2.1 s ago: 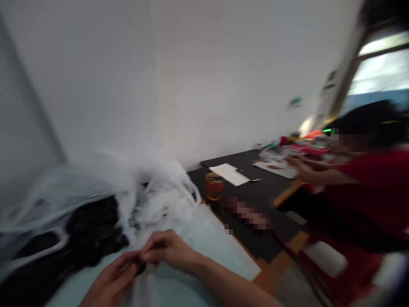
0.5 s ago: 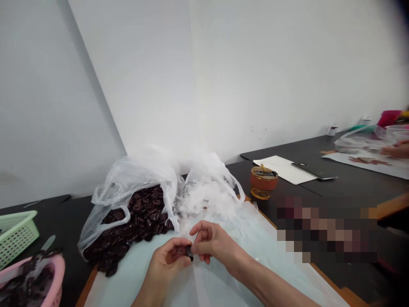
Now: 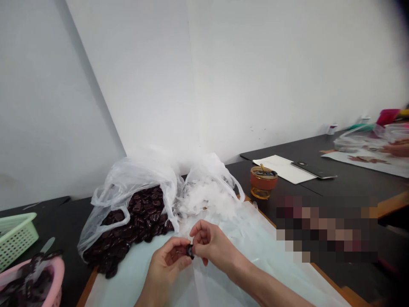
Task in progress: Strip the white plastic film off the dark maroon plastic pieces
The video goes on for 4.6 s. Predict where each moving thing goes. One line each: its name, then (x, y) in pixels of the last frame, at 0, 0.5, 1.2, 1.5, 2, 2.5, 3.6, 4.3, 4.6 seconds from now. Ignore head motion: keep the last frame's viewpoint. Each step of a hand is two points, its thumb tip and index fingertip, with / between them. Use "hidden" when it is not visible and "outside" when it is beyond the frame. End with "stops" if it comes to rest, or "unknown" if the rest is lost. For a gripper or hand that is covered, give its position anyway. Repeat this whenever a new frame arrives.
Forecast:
translucent white film strip: hidden hidden hidden hidden hidden hidden (213, 234) (196, 242) (198, 236)
left hand: (192, 257)/(189, 244) (191, 255)/(188, 243) (192, 254)/(189, 241) (188, 248)/(188, 239) (188, 246)/(187, 244) (180, 245)/(174, 245) unknown
right hand: (195, 251)/(192, 237) (195, 249)/(193, 234) (194, 247)/(191, 234) (192, 244)/(191, 232) (192, 246)/(188, 239) (192, 254)/(184, 249) (217, 230)/(212, 235) (194, 229)/(194, 226) (197, 221)/(201, 224)

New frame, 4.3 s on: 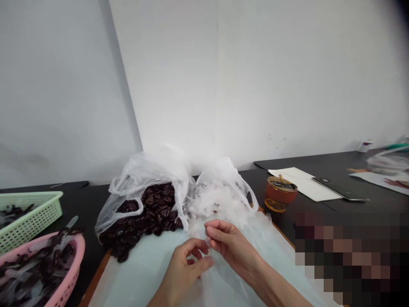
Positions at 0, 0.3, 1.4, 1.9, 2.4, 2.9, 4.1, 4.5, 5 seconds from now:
dark maroon plastic piece: hidden hidden (176, 231) (194, 236) (198, 241) (198, 249) (197, 250) (197, 248) (195, 245)
translucent white film strip: (208, 244) (210, 238) (200, 248) (201, 240) (200, 243) hidden hidden hidden hidden
left hand: (211, 260)/(211, 254) (212, 257)/(209, 253) (177, 231)/(177, 227) (192, 234)/(189, 237) (196, 245)/(193, 250) (199, 255)/(191, 247) (195, 243)/(191, 239) stops
right hand: (207, 230)/(207, 228) (211, 223)/(214, 227) (199, 243)/(204, 246) (200, 239)/(204, 244) (200, 243)/(204, 248) (197, 259)/(197, 243) (203, 237)/(203, 245) (200, 236)/(201, 243) (196, 251)/(200, 244)

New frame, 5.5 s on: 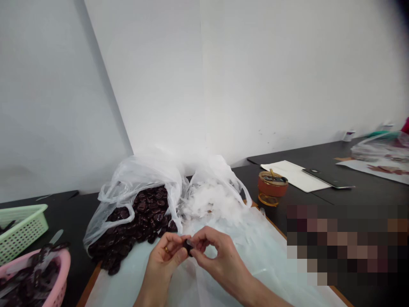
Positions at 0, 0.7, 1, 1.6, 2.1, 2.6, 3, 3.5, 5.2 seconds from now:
dark maroon plastic piece: (188, 247) (188, 248) (188, 246) (188, 246) (190, 247) (188, 248) (189, 249) (189, 257) hidden
left hand: (188, 247)/(181, 244) (189, 249)/(180, 247) (190, 249)/(181, 247) (190, 249)/(181, 247) (193, 251)/(183, 249) (192, 254)/(183, 250) (187, 247)/(183, 241) (187, 257)/(182, 243) unknown
right hand: (195, 251)/(192, 247) (195, 251)/(190, 251) (194, 250)/(187, 251) (194, 252)/(185, 256) (193, 251)/(190, 257) (191, 253)/(187, 255) (192, 254)/(186, 255) (191, 263)/(187, 266) (223, 229)/(207, 227)

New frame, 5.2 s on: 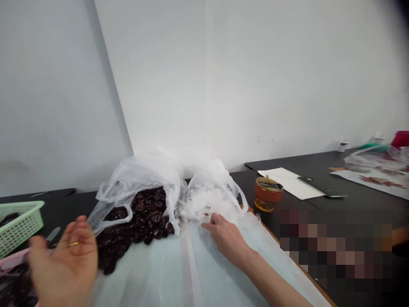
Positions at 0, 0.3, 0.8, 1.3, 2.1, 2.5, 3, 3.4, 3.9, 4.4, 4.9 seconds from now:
dark maroon plastic piece: hidden hidden hidden hidden (150, 241) (167, 239) (181, 250) (182, 248) (183, 247) (186, 258) (181, 250)
translucent white film strip: hidden (196, 237) (199, 248) (199, 242) (198, 244) (190, 248) (186, 252) (186, 253) (188, 255) hidden hidden
right hand: (219, 233)/(204, 230) (200, 240)/(200, 236) (195, 238)/(198, 237) (198, 231)/(205, 235) (195, 236)/(203, 239) (190, 247)/(194, 247) (191, 252)/(187, 259) (193, 254)/(188, 260) (191, 250)/(191, 254) (188, 271)/(181, 259) (185, 265)/(182, 254)

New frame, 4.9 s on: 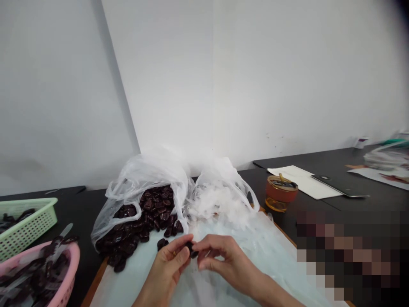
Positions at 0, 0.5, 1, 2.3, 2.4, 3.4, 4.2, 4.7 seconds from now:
dark maroon plastic piece: (192, 250) (196, 258) (199, 263) (201, 258) (201, 258) (199, 260) stops
left hand: (190, 248)/(191, 237) (195, 252)/(194, 250) (201, 258)/(198, 258) (202, 265)/(199, 255) (202, 264)/(199, 255) (202, 268)/(203, 258) stops
right hand: (197, 266)/(193, 255) (199, 259)/(201, 263) (203, 239)/(206, 247) (199, 250)/(204, 249) (202, 251)/(205, 248) (202, 259)/(205, 250) (199, 257)/(204, 250) (200, 260)/(204, 250)

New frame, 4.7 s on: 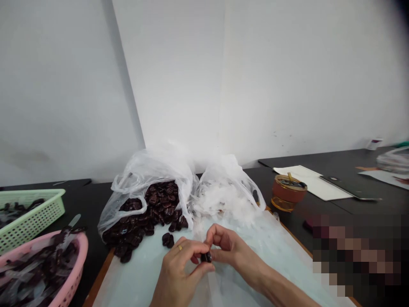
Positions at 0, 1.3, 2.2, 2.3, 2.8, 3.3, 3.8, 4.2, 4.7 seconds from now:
translucent white film strip: hidden hidden hidden hidden hidden (216, 252) (213, 241) (232, 245) (212, 248)
left hand: (209, 265)/(209, 255) (207, 258)/(207, 250) (191, 243)/(185, 236) (190, 243)/(184, 237) (169, 221)/(170, 222) (158, 216)/(159, 217) (201, 256)/(208, 266) (179, 243)/(182, 234) (172, 244)/(174, 238)
right hand: (207, 256)/(211, 246) (206, 251)/(211, 246) (211, 259)/(205, 246) (212, 259)/(206, 247) (223, 265)/(213, 246) (218, 252)/(217, 253) (215, 231)/(212, 236) (219, 223)/(217, 234) (212, 242)/(210, 251)

